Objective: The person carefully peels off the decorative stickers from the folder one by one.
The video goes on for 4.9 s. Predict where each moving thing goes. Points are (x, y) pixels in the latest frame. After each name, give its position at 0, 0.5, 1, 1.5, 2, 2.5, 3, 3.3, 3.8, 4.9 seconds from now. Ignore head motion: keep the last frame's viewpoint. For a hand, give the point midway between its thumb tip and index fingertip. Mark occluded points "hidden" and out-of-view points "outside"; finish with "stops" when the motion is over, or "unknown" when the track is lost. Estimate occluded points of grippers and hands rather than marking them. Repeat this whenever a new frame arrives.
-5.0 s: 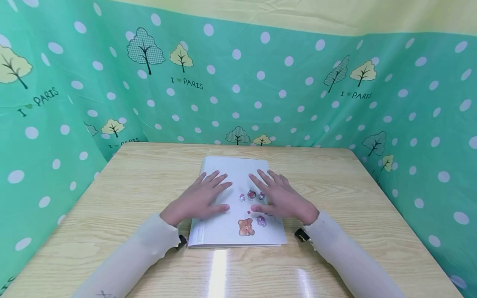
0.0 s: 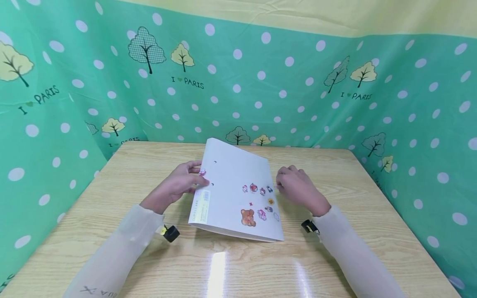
right hand: (276, 189) (287, 189) (281, 194) (268, 193) stops

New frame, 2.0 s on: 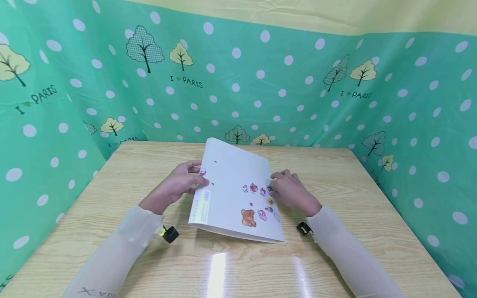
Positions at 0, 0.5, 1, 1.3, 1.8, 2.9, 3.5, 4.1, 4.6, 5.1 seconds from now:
dark blue sticker: (271, 189) (270, 189) (270, 189) (270, 189) (270, 189) (269, 189) (268, 188) (275, 182) (284, 189) (283, 191)
right hand: (267, 193) (267, 193) (268, 193) (268, 192) (268, 190) (267, 191) (267, 188) (273, 184) (285, 188) (283, 190)

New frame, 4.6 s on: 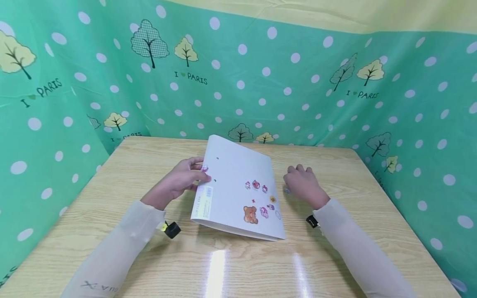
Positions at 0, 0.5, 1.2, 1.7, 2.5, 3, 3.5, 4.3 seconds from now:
yellow flower sticker: (273, 199) (273, 199) (273, 199) (272, 198) (273, 194) (283, 184) stops
right hand: (288, 187) (287, 190) (272, 199) (270, 203) (272, 197) (282, 187) stops

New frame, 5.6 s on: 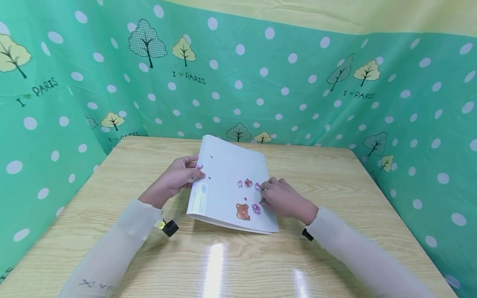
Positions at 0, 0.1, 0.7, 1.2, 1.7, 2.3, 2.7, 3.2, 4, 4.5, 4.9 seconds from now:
purple cartoon sticker: (262, 203) (262, 203) (262, 203) (262, 203) (262, 201) (265, 194) (278, 183) (284, 186) hidden hidden hidden
right hand: (260, 203) (259, 202) (259, 201) (259, 201) (261, 199) (264, 195) (278, 184) (286, 183) (280, 192) (271, 208) (269, 209)

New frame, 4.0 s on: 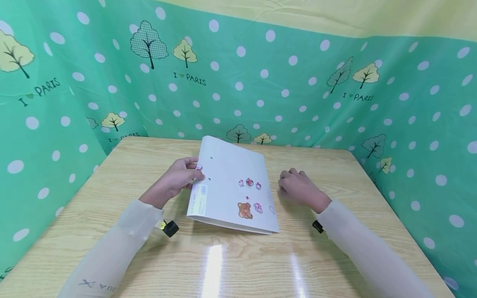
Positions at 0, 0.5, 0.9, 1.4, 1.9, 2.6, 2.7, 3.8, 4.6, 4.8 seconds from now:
right hand: (280, 193) (271, 209) (269, 210) (271, 210) (274, 207) (266, 203) (263, 204) (255, 212) (253, 215) (253, 216)

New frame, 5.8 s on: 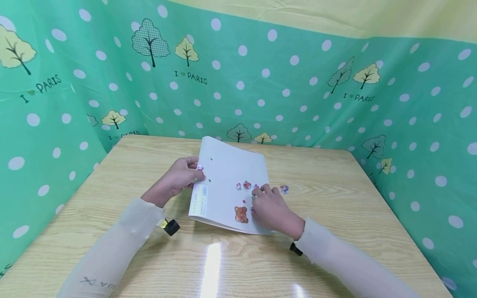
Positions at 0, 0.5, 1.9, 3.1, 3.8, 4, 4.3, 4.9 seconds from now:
pink cartoon sticker: (253, 210) hidden (257, 205) (280, 190) hidden hidden hidden hidden
right hand: (253, 212) (253, 212) (259, 209) (281, 194) (284, 190) (283, 191) (283, 192) (265, 185)

